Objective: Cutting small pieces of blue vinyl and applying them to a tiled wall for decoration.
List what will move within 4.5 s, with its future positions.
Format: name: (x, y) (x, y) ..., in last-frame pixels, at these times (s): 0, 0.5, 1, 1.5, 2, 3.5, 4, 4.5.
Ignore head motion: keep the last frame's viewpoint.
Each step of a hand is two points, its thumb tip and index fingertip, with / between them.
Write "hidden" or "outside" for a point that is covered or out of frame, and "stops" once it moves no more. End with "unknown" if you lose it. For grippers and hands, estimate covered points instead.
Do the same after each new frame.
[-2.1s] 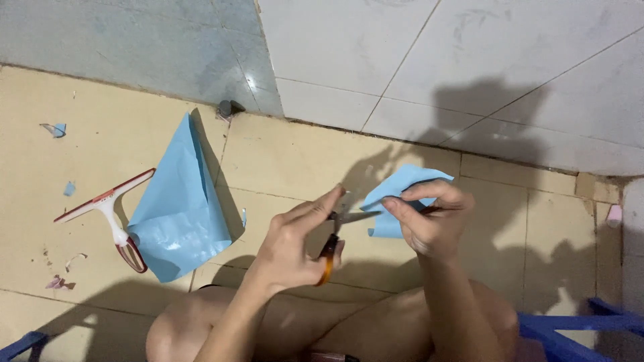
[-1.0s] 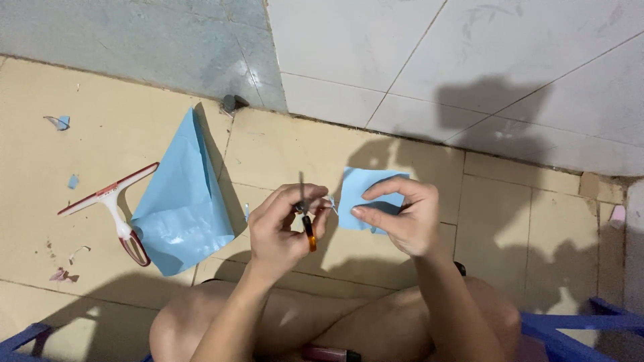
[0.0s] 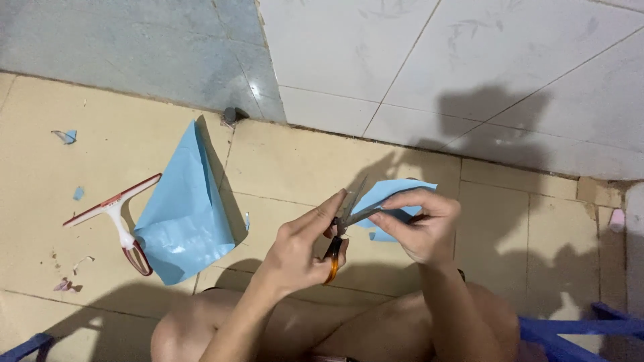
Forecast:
orange-handled scissors: (339, 230) (337, 230) (332, 237) (294, 218) (295, 220) (329, 290) stops
small blue vinyl square: (392, 198) (391, 199) (389, 196) (361, 210) (356, 214) (454, 227) (482, 217) (444, 250)
left hand: (337, 249)/(342, 197) (339, 241)/(342, 193) (349, 254)/(344, 193) (330, 231)/(320, 201) (323, 219)/(314, 196) unknown
right hand: (371, 216)/(385, 207) (368, 215)/(385, 208) (369, 209)/(384, 203) (344, 226)/(353, 211) (344, 232)/(349, 214) (437, 235)/(497, 185) (463, 221)/(544, 187) (429, 273)/(424, 271)

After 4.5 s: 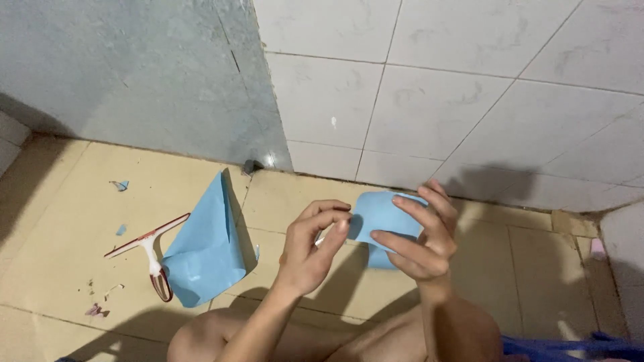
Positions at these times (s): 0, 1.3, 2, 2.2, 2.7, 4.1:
orange-handled scissors: (319, 240) (312, 246) (338, 233) (343, 236) (346, 235) (342, 231)
small blue vinyl square: (385, 216) (400, 189) (404, 192) (396, 195) (388, 197) (388, 197)
left hand: (348, 223)/(355, 220) (301, 266)/(300, 253) (349, 251)/(342, 230) (350, 258)/(346, 230) (345, 258)/(343, 223) (340, 252)/(342, 221)
right hand: (377, 234)/(377, 236) (382, 195)/(396, 181) (382, 200)/(401, 187) (375, 205)/(393, 191) (367, 208)/(380, 196) (367, 208)/(377, 197)

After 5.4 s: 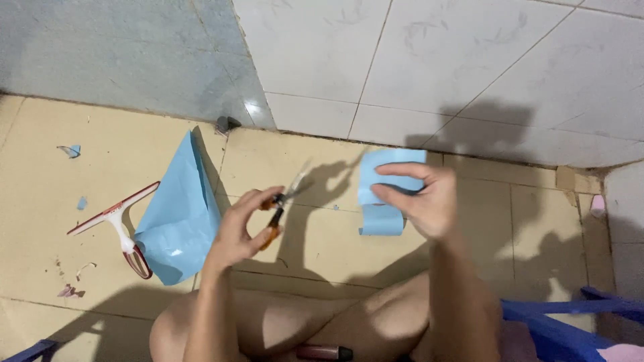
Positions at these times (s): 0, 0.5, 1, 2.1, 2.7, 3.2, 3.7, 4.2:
orange-handled scissors: (281, 203) (300, 212) stops
small blue vinyl square: (390, 175) (405, 192) (417, 210) (400, 202) (389, 200) (359, 258) outside outside
left hand: (280, 227)/(281, 186) (292, 236)/(286, 221) (370, 246)/(374, 232) (311, 166)/(316, 167) (294, 234)/(303, 210) (339, 222)/(327, 216) (171, 79)/(176, 5) outside
right hand: (375, 189)/(377, 169) (388, 204)/(394, 181) (384, 231)/(399, 208) (375, 246)/(384, 201) (419, 233)/(384, 199) (498, 190)/(405, 162) outside outside

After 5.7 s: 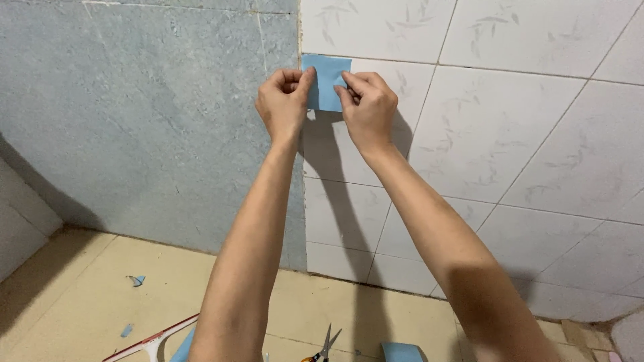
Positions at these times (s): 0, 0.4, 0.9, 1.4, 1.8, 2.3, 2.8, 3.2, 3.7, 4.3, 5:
left hand: (311, 70)/(304, 76) (312, 69)/(306, 76) (306, 65)/(303, 81) (308, 64)/(298, 84) (309, 79)/(301, 91) (306, 72)/(306, 86) (308, 64)/(305, 92) (313, 65)/(304, 94) (308, 79)/(304, 103) (310, 92)/(306, 106) (300, 104)/(283, 108)
right hand: (339, 86)/(344, 70) (341, 84)/(344, 70) (339, 84)/(340, 68) (338, 85)/(340, 67) (337, 94)/(340, 73) (341, 88)/(335, 79) (341, 85)/(335, 78) (343, 88)/(334, 79) (336, 78)/(340, 61) (321, 106)/(316, 86) (329, 120)/(319, 90)

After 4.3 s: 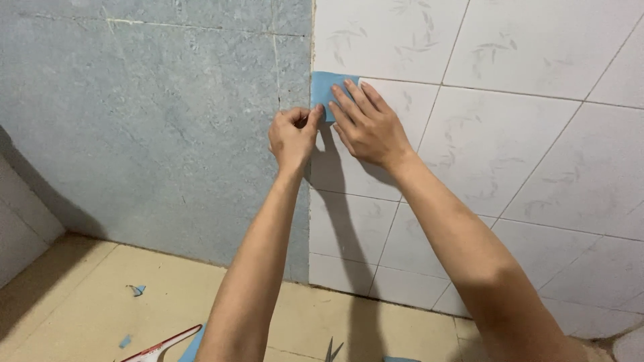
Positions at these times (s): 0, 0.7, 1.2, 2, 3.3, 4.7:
small blue vinyl square: (334, 97) (333, 96) (334, 96) (325, 106) (334, 96) (335, 96)
left hand: (321, 107)/(316, 120) (311, 118)/(295, 121) (326, 137)/(310, 94) (299, 287)/(304, 287) (316, 97)/(278, 63) (326, 77)/(276, 61)
right hand: (332, 120)/(328, 101) (339, 133)/(331, 105) (338, 143)/(332, 110) (326, 144)/(317, 100) (346, 154)/(350, 125) (354, 101)/(349, 78)

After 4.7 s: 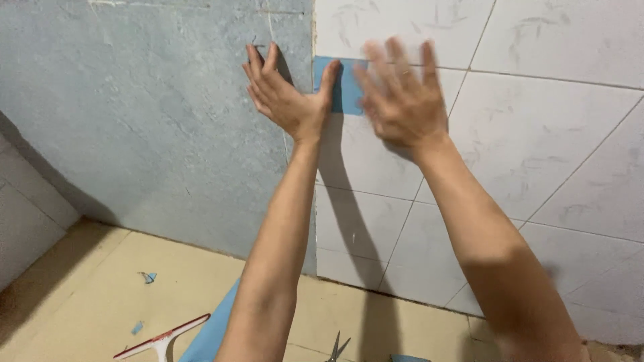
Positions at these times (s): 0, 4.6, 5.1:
right hand: (361, 92)/(356, 65) outside (120, 351)/(149, 312)

